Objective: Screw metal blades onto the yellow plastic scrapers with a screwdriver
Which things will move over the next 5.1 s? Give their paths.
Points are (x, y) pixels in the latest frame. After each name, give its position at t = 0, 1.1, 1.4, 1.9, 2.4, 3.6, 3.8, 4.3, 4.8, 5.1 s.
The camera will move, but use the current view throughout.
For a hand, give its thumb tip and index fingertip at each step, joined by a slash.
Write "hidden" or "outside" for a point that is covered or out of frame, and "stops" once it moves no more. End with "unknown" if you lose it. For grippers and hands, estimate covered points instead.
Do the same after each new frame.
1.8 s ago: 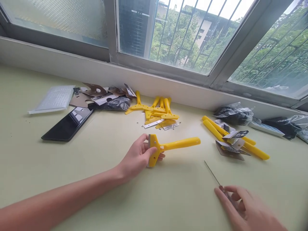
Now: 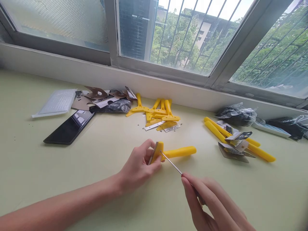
yellow plastic scraper with blade: (167, 155) (161, 142) (159, 140) (161, 141) (161, 140) (161, 140) (160, 138) (162, 140) (164, 141) (165, 142)
small screwdriver: (183, 175) (178, 161) (174, 161) (176, 162) (175, 160) (176, 156) (174, 157) (173, 158) (174, 163) (176, 159)
left hand: (167, 157)/(157, 157) (158, 149)/(154, 149) (156, 146)/(153, 147) (157, 148)/(153, 149) (159, 147)/(151, 147) (157, 146)/(150, 147) (157, 145)/(149, 146) (158, 146)/(150, 147) (161, 148)/(151, 150) (162, 150)/(152, 151)
right hand: (188, 179)/(186, 179) (180, 165)/(178, 172) (172, 163)/(173, 169) (174, 163)/(175, 170) (176, 162)/(176, 168) (179, 159)/(182, 173) (177, 161)/(176, 165) (174, 162)/(175, 170) (171, 163)/(175, 173) (177, 156)/(172, 169)

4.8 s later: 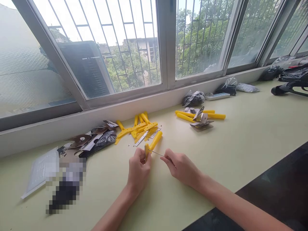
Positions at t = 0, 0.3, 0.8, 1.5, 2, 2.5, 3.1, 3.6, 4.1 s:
yellow plastic scraper with blade: (152, 147) (152, 147) (153, 146) (154, 143) (153, 145) (154, 144) (152, 150) (160, 163) (168, 180)
small screwdriver: (165, 157) (164, 154) (163, 155) (164, 154) (161, 155) (162, 155) (170, 149) (173, 148) (170, 163)
left hand: (151, 153)/(146, 159) (152, 153)/(146, 160) (151, 155)/(147, 161) (150, 155)/(148, 162) (150, 156)/(147, 164) (151, 157)/(148, 165) (145, 148)/(138, 153) (153, 156)/(146, 157) (159, 164)/(157, 163)
right hand: (163, 159)/(169, 164) (162, 151)/(166, 163) (161, 153)/(168, 161) (161, 152)/(160, 162) (160, 154)/(160, 160) (161, 152)/(159, 159) (169, 148)/(168, 151) (168, 150)/(171, 156) (162, 170)/(161, 167)

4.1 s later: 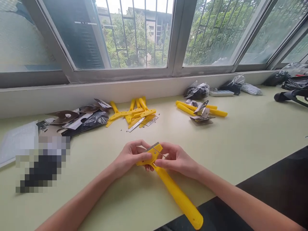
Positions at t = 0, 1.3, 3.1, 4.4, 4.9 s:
yellow plastic scraper with blade: (160, 172) (164, 141) (165, 139) hidden hidden
small screwdriver: (165, 154) (170, 131) (172, 130) hidden hidden
left hand: (153, 154)/(151, 152) (150, 138)/(163, 133) unknown
right hand: (156, 161)/(154, 158) (166, 137)/(161, 139) (165, 130)/(169, 139) unknown

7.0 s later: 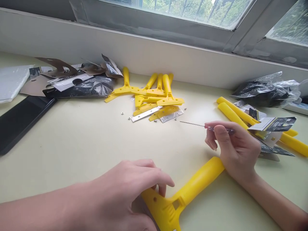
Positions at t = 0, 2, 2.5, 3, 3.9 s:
yellow plastic scraper with blade: (178, 202) (179, 199) (178, 195) (179, 189) (185, 185)
small screwdriver: (207, 126) hidden hidden hidden (196, 145)
left hand: outside/(171, 195) (152, 229)/(160, 203) (162, 225)/(158, 223) (163, 217)/(166, 220) (168, 218)/(176, 196)

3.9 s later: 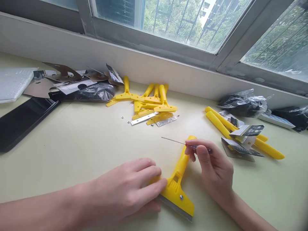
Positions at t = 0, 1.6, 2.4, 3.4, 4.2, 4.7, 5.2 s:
yellow plastic scraper with blade: (177, 178) (187, 227) (162, 154) (160, 151) stops
small screwdriver: (187, 144) (242, 175) (174, 122) (186, 157) (192, 165) (181, 172) (181, 171)
small metal screw: hidden hidden hidden (147, 152) (145, 160) stops
left hand: (162, 205)/(170, 187) (151, 215)/outside (147, 167)/(142, 170) (146, 172)/(150, 170) stops
right hand: (197, 147)/(187, 143) (246, 196)/(235, 187) (171, 118)/(169, 127) (208, 156)/(190, 160) (211, 165)/(195, 169) (199, 173)/(185, 181) (195, 172)/(182, 178)

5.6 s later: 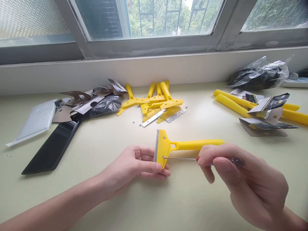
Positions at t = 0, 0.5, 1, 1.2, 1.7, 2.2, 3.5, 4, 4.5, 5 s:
small screwdriver: (199, 159) (199, 160) (200, 160) (199, 161) (200, 168) (194, 158) (185, 171) (183, 165) (183, 172) (186, 175)
left hand: (168, 169)/(171, 163) (168, 169)/(171, 163) (168, 170)/(171, 164) (168, 170)/(171, 164) (169, 170)/(171, 163) (170, 169)/(174, 157) (170, 172)/(174, 163) (169, 172)/(172, 165) (169, 172)/(174, 162) (169, 171)/(175, 161)
right hand: (215, 162)/(205, 167) (215, 164)/(204, 168) (216, 165)/(204, 167) (217, 165)/(205, 170) (201, 171)/(200, 176) (196, 169)/(184, 155) (186, 185)/(197, 174) (192, 182)/(187, 167) (191, 184)/(182, 175) (187, 193)/(197, 181)

